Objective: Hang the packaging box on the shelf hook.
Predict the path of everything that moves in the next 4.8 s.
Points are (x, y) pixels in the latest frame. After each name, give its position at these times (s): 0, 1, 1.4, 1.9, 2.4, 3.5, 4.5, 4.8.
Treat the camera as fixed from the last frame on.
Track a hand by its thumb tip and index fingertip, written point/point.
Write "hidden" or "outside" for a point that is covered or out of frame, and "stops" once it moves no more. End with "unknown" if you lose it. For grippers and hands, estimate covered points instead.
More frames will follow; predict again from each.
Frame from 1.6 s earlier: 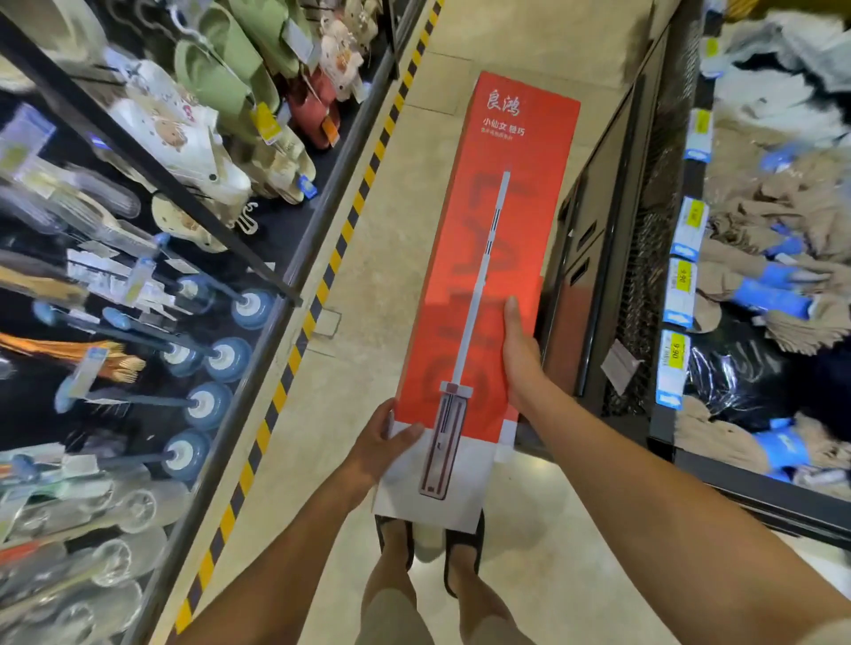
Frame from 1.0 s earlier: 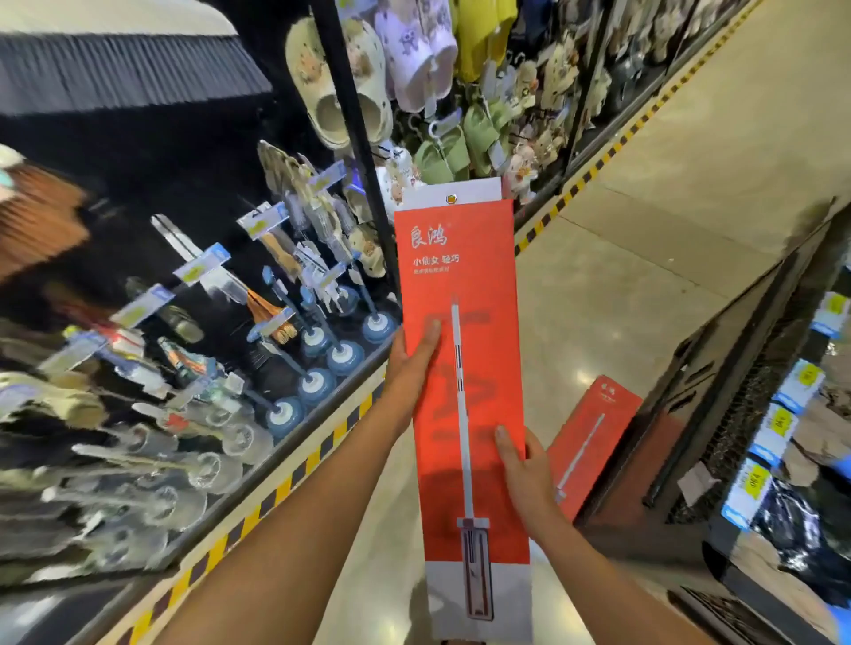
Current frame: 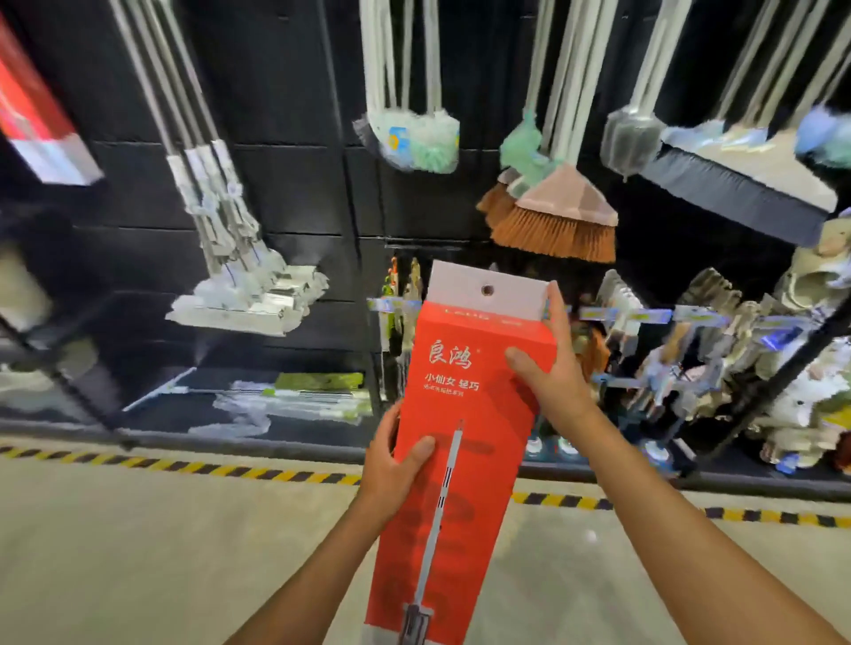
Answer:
red and white mop box: (455, 472) outside outside outside outside outside outside outside
left hand: (434, 438)/(415, 403) outside outside outside outside outside outside outside
right hand: (503, 347)/(552, 285) outside outside outside outside outside outside outside

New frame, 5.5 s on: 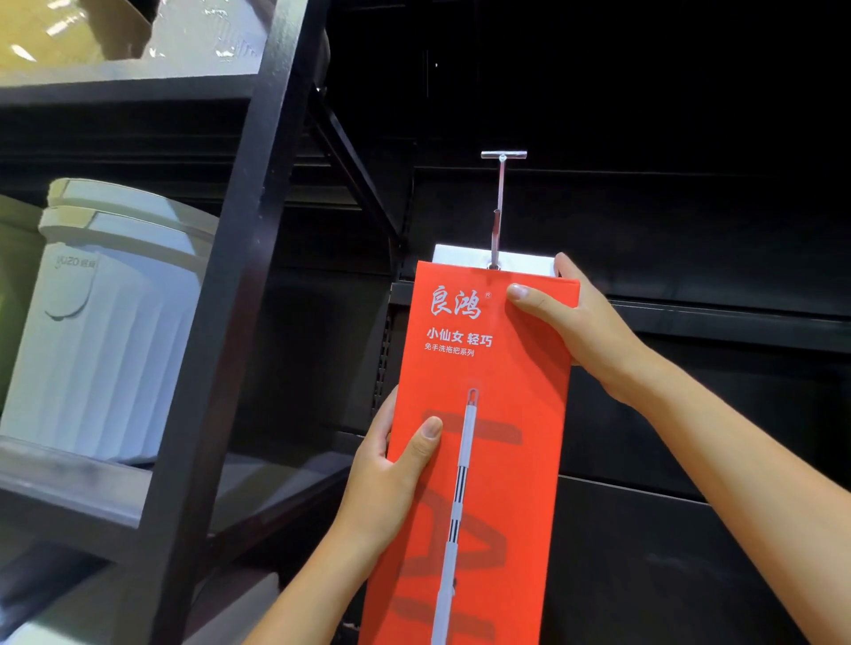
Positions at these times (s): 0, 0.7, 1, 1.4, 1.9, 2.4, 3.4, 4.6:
red and white mop box: (471, 479) (474, 476) (473, 486) (472, 497) (471, 508) (466, 519) hidden hidden
left hand: (445, 420)/(434, 385) (454, 409)/(449, 391) (452, 409)/(447, 395) (451, 410)/(446, 393) (439, 434)/(433, 418) outside/(408, 597) unknown
right hand: (514, 282)/(551, 288) (497, 308)/(518, 312) (499, 310)/(515, 311) (493, 349)/(519, 318) (484, 441)/(511, 408) outside unknown

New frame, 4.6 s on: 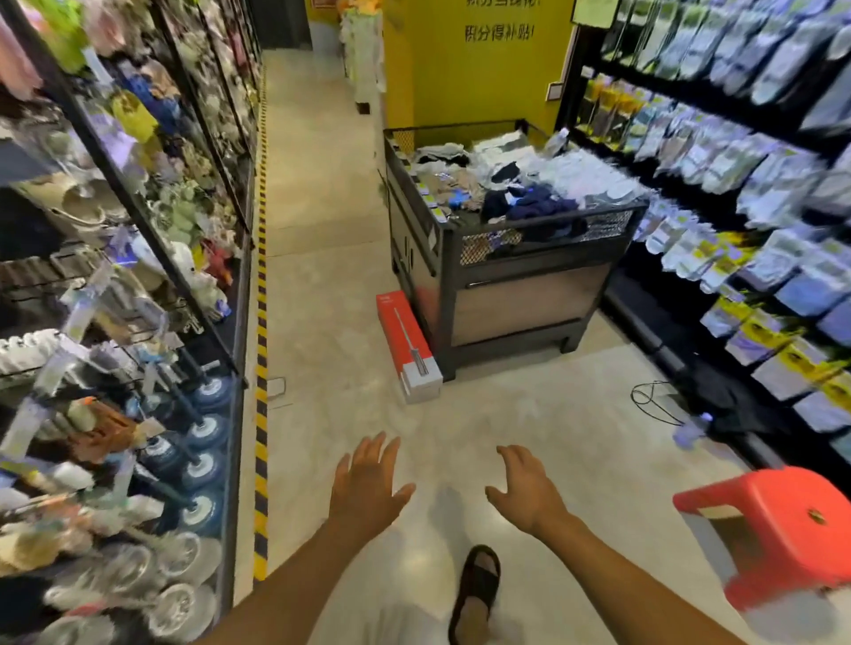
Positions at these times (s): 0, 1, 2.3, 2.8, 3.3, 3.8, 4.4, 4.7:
red and white mop box: (407, 342) (407, 342) (407, 342) (411, 351) (418, 371) (421, 383) (397, 357) (376, 322)
left hand: (415, 470)/(396, 426) (407, 303)/(395, 289) (409, 367)/(406, 369) (407, 377)/(416, 373) (401, 365)/(412, 373) (399, 366)/(415, 369) (386, 322)/(387, 339) (364, 293)/(356, 302)
right hand: (486, 480)/(502, 442) (439, 303)/(444, 294) (432, 361)/(438, 361) (424, 378)/(432, 375) (423, 369)/(426, 373) (423, 361)/(424, 374) (404, 322)/(403, 340) (384, 290)/(384, 301)

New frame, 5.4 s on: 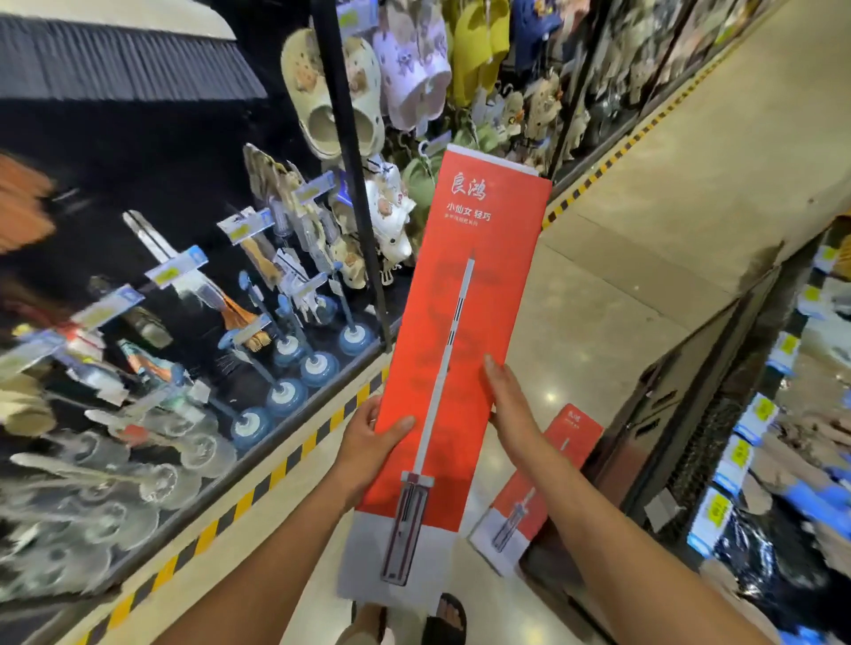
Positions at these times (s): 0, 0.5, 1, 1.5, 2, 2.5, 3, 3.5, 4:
red and white mop box: (445, 372) (311, 410) outside outside hidden hidden hidden hidden hidden
left hand: (413, 421)/(395, 405) (285, 482)/(267, 461) outside unknown
right hand: (475, 351)/(469, 351) (335, 358)/(326, 371) outside outside unknown

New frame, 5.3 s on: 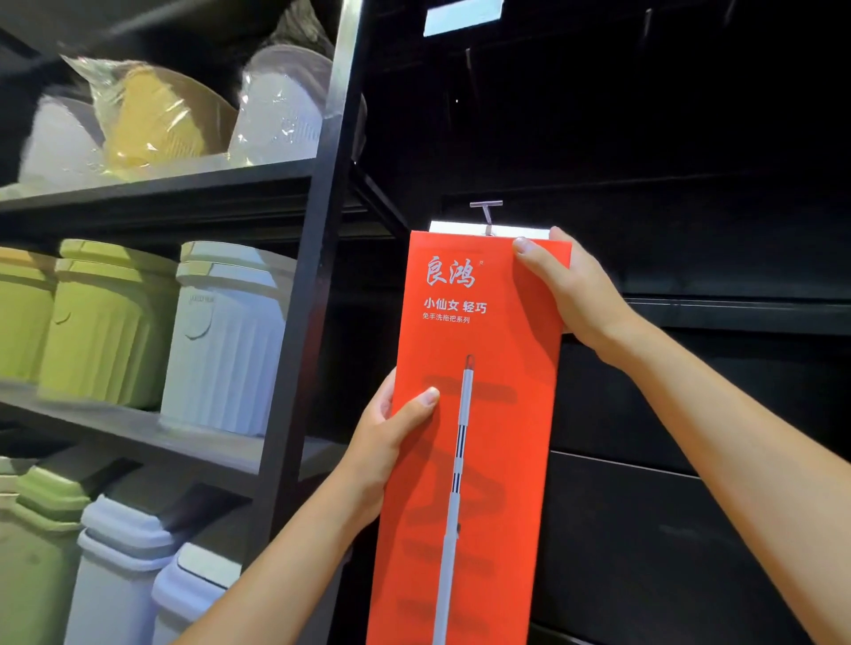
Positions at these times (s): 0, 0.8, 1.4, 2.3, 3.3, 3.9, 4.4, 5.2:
red and white mop box: (465, 452) (471, 456) (475, 461) (477, 486) hidden hidden hidden hidden
left hand: (444, 393)/(443, 371) (450, 407)/(453, 392) (453, 408)/(456, 398) (456, 445)/(441, 412) unknown
right hand: (516, 236)/(533, 256) (506, 276)/(524, 295) (499, 290)/(537, 289) (503, 387)/(525, 366) unknown

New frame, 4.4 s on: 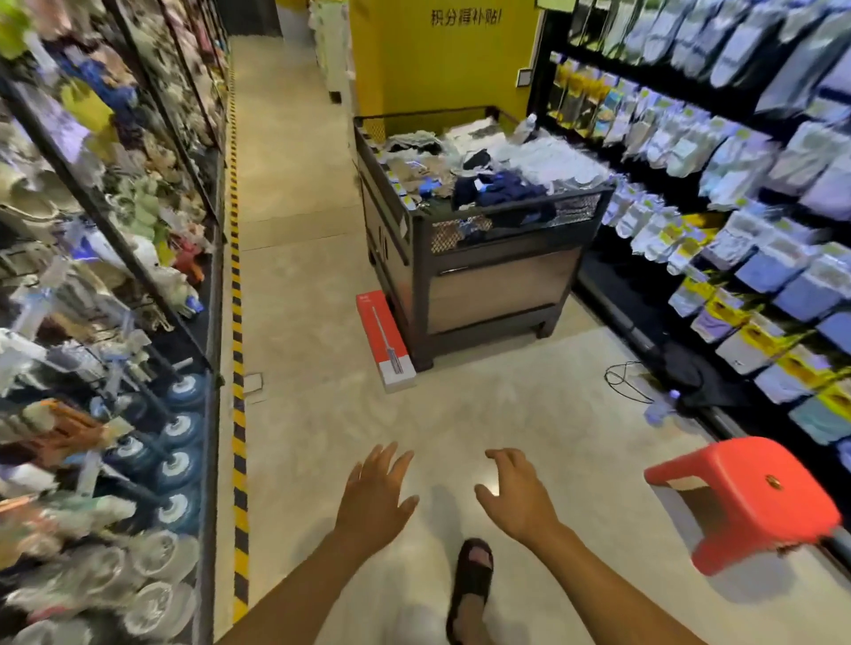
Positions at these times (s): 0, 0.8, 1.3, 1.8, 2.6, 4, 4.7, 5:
red and white mop box: (386, 339) (386, 339) (386, 339) (386, 339) (388, 355) (388, 377) (361, 327) (352, 286)
left hand: (418, 491)/(407, 446) (383, 325)/(374, 308) (372, 314)/(364, 305) (385, 361)/(380, 354) (390, 387)/(393, 382) (370, 351)/(366, 374) (347, 299)/(336, 316) (342, 264)/(331, 274)
right hand: (477, 485)/(489, 453) (416, 309)/(416, 293) (395, 306)/(399, 299) (401, 355)/(404, 350) (405, 381)/(412, 381) (389, 363)/(391, 362) (363, 286)/(364, 299) (343, 216)/(338, 237)

